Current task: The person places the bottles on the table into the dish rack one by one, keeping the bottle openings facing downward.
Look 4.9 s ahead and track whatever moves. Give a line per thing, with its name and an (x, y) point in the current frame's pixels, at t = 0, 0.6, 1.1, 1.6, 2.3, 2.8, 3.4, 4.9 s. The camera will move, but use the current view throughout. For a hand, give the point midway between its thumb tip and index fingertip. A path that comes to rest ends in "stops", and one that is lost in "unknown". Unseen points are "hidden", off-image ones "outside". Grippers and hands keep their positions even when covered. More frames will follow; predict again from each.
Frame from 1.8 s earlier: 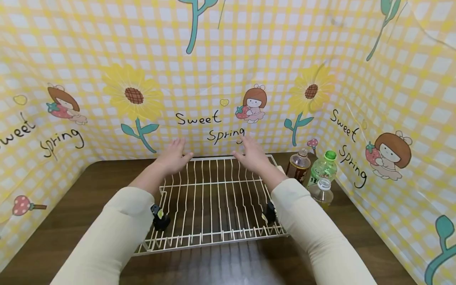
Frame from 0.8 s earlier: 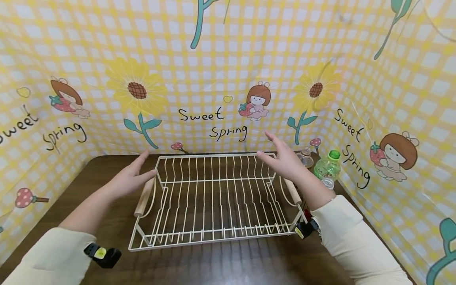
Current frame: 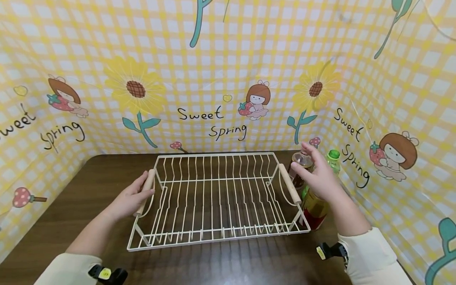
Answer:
bottle with red and gold label: (318, 206) (318, 206) (318, 206) (318, 206) (318, 203) (318, 200) (318, 187) (271, 160)
right hand: (288, 152) (310, 169) (316, 182) (313, 191) (313, 197) (314, 193) (314, 177) (263, 151)

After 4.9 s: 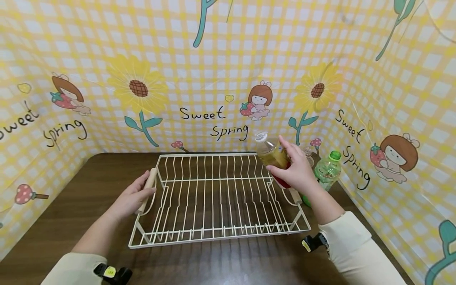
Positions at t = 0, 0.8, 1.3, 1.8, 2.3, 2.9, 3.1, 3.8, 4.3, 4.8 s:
bottle with red and gold label: (275, 160) (241, 166) (226, 178) (223, 183) (222, 183) (216, 170) (217, 166) (215, 152) (218, 154) (219, 156)
left hand: (148, 179) (169, 159) (199, 162) (207, 173) (207, 179) (199, 168) (196, 166) (194, 159) (202, 166) (204, 168)
right hand: (265, 151) (230, 162) (216, 176) (211, 182) (210, 183) (218, 161) (223, 156) (228, 153) (227, 150) (224, 149)

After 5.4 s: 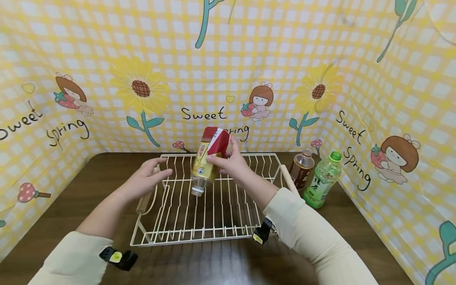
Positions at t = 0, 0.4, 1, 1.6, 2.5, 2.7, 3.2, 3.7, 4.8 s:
bottle with red and gold label: (209, 158) (199, 159) (191, 167) (188, 172) stops
left hand: (164, 164) (148, 174) stops
right hand: (213, 145) (201, 145) (192, 153) (186, 158) (187, 155) (193, 148) (216, 134) (265, 132) (330, 162)

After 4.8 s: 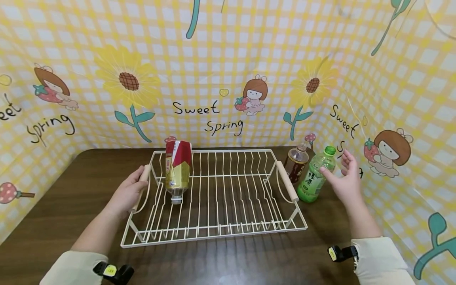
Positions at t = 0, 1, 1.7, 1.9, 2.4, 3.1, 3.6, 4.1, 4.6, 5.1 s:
green plastic bottle: (316, 174) (317, 174) (322, 158) (318, 150) (298, 140) (257, 144) (236, 162) (231, 176) (229, 183) (226, 175)
left hand: (140, 172) (139, 173) (140, 173) (139, 173) (140, 170) (168, 150) (196, 155) (204, 159) (206, 174) (203, 170)
right hand: (325, 157) (315, 166) (318, 145) (313, 137) (289, 126) (244, 134) (222, 155) (212, 172) (210, 180) (212, 173)

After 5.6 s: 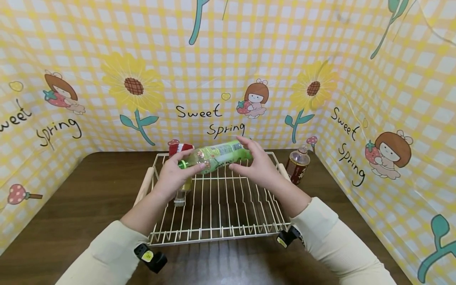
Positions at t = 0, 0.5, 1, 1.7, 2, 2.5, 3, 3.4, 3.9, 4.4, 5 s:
green plastic bottle: (216, 156) (216, 144) (219, 142) (218, 144) (219, 144) (218, 150) (216, 158) (215, 163) stops
left hand: (193, 156) (188, 150) (197, 155) (202, 162) (198, 162) (154, 164) (144, 175) stops
right hand: (225, 151) (223, 155) (223, 148) (217, 146) (217, 144) (216, 147) (213, 156) (212, 160) (213, 162) (212, 163) (214, 159)

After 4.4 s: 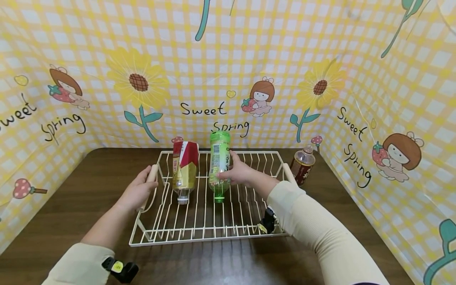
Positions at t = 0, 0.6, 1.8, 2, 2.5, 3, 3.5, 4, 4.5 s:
bottle with brown label: (302, 165) (302, 165) (302, 165) (302, 165) (302, 165) (302, 167) (303, 166) (305, 164) (309, 157)
right hand: (217, 162) (218, 157) (293, 140) (300, 144) (302, 158) (298, 161) (297, 160) (300, 158) (303, 147)

